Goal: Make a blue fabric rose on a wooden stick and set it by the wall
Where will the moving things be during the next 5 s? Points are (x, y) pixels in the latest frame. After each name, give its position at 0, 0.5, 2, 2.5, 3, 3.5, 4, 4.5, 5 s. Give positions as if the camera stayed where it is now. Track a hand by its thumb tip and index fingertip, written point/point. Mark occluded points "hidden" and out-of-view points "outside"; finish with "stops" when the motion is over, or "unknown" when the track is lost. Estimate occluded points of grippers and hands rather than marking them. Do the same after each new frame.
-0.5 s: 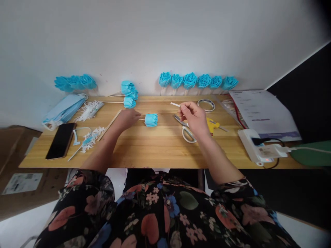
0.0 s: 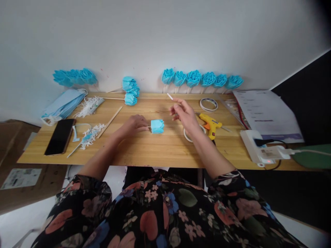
blue fabric rose on a wooden stick: (157, 126) (161, 100) (156, 105) (157, 106) (159, 107) (158, 108) (158, 108) (161, 110) (161, 112)
short strip of white tape: (170, 96) (184, 78) (161, 114) (161, 113) hidden hidden hidden hidden (164, 113)
left hand: (150, 128)/(148, 129) (154, 106)/(154, 108) (154, 110)/(154, 114) (155, 111)/(155, 114) (156, 111)/(157, 115) (158, 112)/(155, 118) stops
right hand: (173, 103)/(172, 101) (178, 99)/(181, 83) (165, 112)/(166, 113) (163, 113)/(165, 113) (164, 112)/(166, 112) (165, 112)/(166, 113) (164, 111)/(169, 109) (164, 113)/(169, 99) (170, 107)/(171, 97)

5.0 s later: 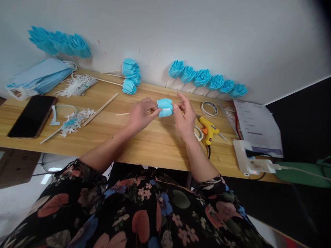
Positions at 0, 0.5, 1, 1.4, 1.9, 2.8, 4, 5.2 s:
left hand: (160, 108)/(156, 115) (159, 107)/(155, 112) (160, 108)/(156, 111) (157, 107)/(155, 111) (156, 105)/(153, 109) (157, 109)/(155, 112) (159, 108)/(159, 109) (158, 112)/(158, 114)
right hand: (174, 104)/(176, 93) (167, 108)/(173, 94) (165, 108)/(171, 96) (168, 107)/(170, 97) (170, 106)/(170, 109) (168, 110)/(168, 112) (167, 110)/(168, 113) (163, 114)/(163, 116)

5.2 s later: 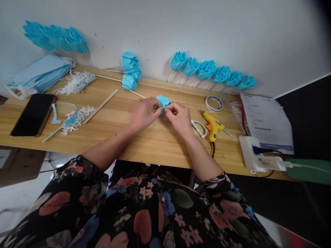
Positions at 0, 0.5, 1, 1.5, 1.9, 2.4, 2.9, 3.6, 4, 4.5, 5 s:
left hand: (160, 108)/(160, 110) (159, 106)/(159, 110) (157, 100)/(156, 101) (159, 103)/(155, 105) (162, 107)/(158, 109) (160, 105)/(156, 107) (159, 103)/(155, 105) (156, 98)/(152, 101) (161, 109)/(160, 108) (160, 109)/(159, 109) (157, 109)/(159, 110)
right hand: (165, 110)/(165, 112) (166, 108)/(166, 111) (170, 105)/(170, 108) (168, 105)/(169, 105) (166, 108)/(171, 110) (169, 107)/(170, 109) (167, 106)/(169, 109) (167, 107)/(167, 110) (166, 107)/(166, 109) (164, 109)/(163, 111) (164, 109)/(163, 111)

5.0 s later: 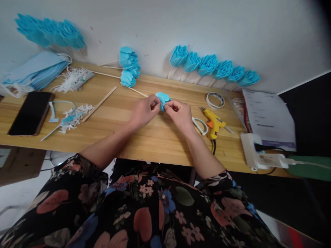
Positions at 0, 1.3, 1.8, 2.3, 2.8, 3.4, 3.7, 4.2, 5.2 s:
right hand: (164, 106)/(163, 108) (164, 106)/(169, 107) (170, 105)/(169, 105) (167, 105)/(164, 108) (165, 105)/(166, 108) (166, 105)/(165, 108) (167, 106)/(165, 108) (170, 102)/(169, 105) (166, 105)/(168, 91)

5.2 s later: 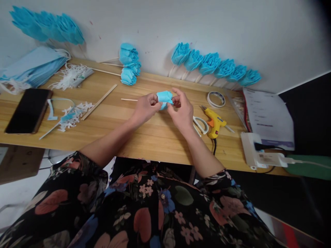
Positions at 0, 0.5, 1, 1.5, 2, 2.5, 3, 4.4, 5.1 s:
left hand: (161, 104)/(157, 105) (158, 102)/(157, 103) (161, 102)/(160, 104) (161, 104)/(160, 106) (161, 104)/(160, 106) (157, 98)/(156, 100) (156, 99)/(157, 99) (163, 105)/(161, 106) (162, 106)/(162, 106)
right hand: (167, 104)/(170, 89) (174, 101)/(173, 89) (167, 104)/(165, 106) (168, 104)/(166, 107) (168, 104)/(166, 107) (178, 95)/(177, 98) (170, 103)/(171, 105) (167, 105)/(168, 108) (167, 105)/(168, 107)

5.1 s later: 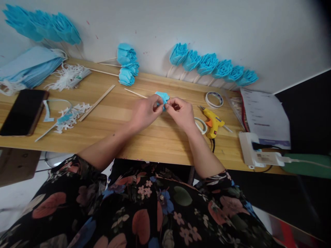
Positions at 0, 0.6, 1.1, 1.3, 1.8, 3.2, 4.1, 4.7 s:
left hand: (161, 107)/(161, 107) (160, 104)/(160, 105) (157, 97)/(154, 92) (158, 102)/(157, 93) (158, 104)/(158, 94) (160, 104)/(160, 106) stops

